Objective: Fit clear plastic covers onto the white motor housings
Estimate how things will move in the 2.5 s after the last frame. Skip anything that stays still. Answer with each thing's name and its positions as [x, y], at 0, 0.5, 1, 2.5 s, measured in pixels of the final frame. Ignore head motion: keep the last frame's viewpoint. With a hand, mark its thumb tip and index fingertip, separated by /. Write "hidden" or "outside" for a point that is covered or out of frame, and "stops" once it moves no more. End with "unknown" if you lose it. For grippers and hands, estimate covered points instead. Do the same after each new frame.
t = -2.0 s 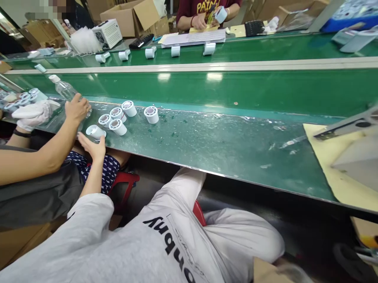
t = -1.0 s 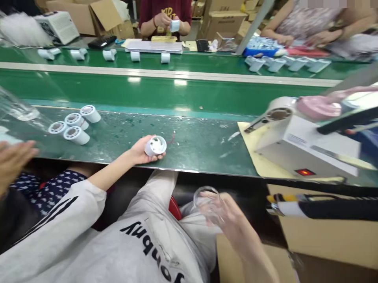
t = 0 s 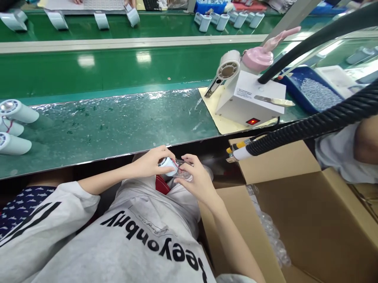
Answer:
white motor housing: [169, 166] [175, 167] [175, 173] [175, 179]
clear plastic cover: [184, 171] [186, 169] [184, 175] [182, 181]
left hand: [174, 169]/[176, 163] [172, 180]/[182, 157] [170, 189]/[184, 160] [166, 194]/[185, 167]
right hand: [174, 176]/[177, 174] [183, 172]/[182, 172] [180, 185]/[183, 170] [187, 164]/[175, 177]

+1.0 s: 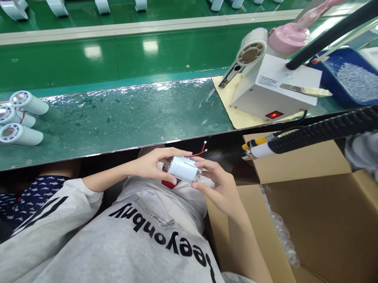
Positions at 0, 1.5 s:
left hand: [179, 185]/[194, 155] [174, 190]/[196, 164]
right hand: [189, 182]/[192, 166] [198, 161]/[184, 173]

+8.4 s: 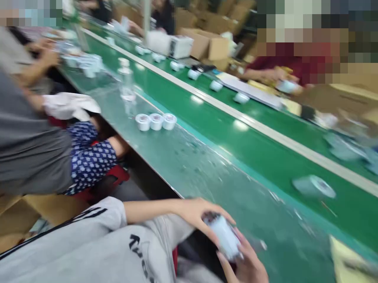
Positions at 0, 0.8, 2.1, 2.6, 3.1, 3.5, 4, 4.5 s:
white motor housing: [223, 234] outside outside outside outside outside outside outside
clear plastic cover: [234, 251] outside outside outside outside outside outside outside
left hand: [221, 254]/[233, 228] outside outside outside outside outside outside outside
right hand: [215, 239]/[225, 228] outside outside outside outside outside outside outside

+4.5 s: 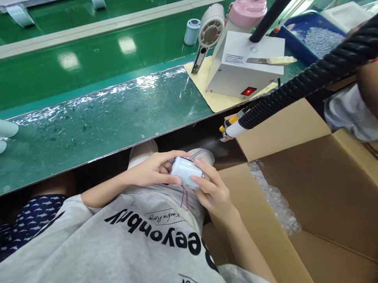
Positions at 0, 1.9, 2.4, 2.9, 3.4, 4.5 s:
white motor housing: [187, 172] [118, 51] stops
clear plastic cover: [194, 175] [119, 56] stops
white motor housing: [8, 129] [8, 129] [7, 134] [139, 130] [166, 155] [175, 165]
clear plastic cover: hidden hidden hidden [197, 169] [186, 159] [187, 168]
left hand: [182, 185]/[193, 156] [83, 118]/[73, 105] [15, 112]/outside [127, 111]/[146, 126] [173, 157]/[175, 151] [169, 181]/[183, 150]

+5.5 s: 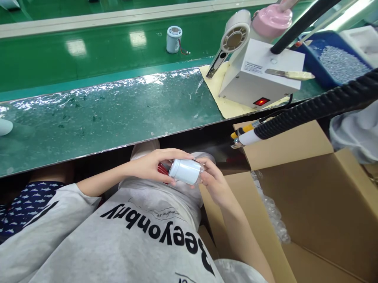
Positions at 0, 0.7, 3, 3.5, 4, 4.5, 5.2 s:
white motor housing: [185, 171] [186, 174] [147, 42] stops
clear plastic cover: [196, 174] [195, 177] [147, 48] stops
white motor housing: hidden [5, 98] hidden outside [118, 130] [173, 153] [179, 158]
right hand: [197, 170]/[193, 164] [199, 157]/[180, 176] unknown

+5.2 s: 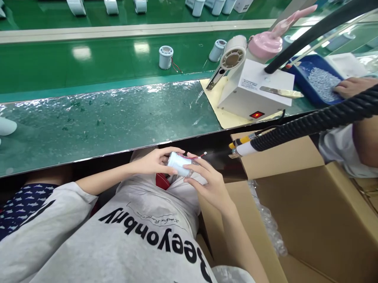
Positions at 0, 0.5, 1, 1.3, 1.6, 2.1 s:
white motor housing: [180, 164] [180, 171] [181, 173] stops
clear plastic cover: [191, 169] [192, 175] [192, 175] [191, 176] [191, 179] [192, 176]
left hand: [178, 175]/[186, 153] [175, 186]/[191, 160] [174, 186]/[191, 163] [172, 187]/[191, 164] [171, 187]/[190, 166] [176, 187]/[190, 164]
right hand: [184, 177]/[183, 168] [186, 182]/[189, 167] [191, 176]/[190, 164] [193, 171]/[189, 167] [196, 167]/[186, 171] [202, 172]/[183, 171]

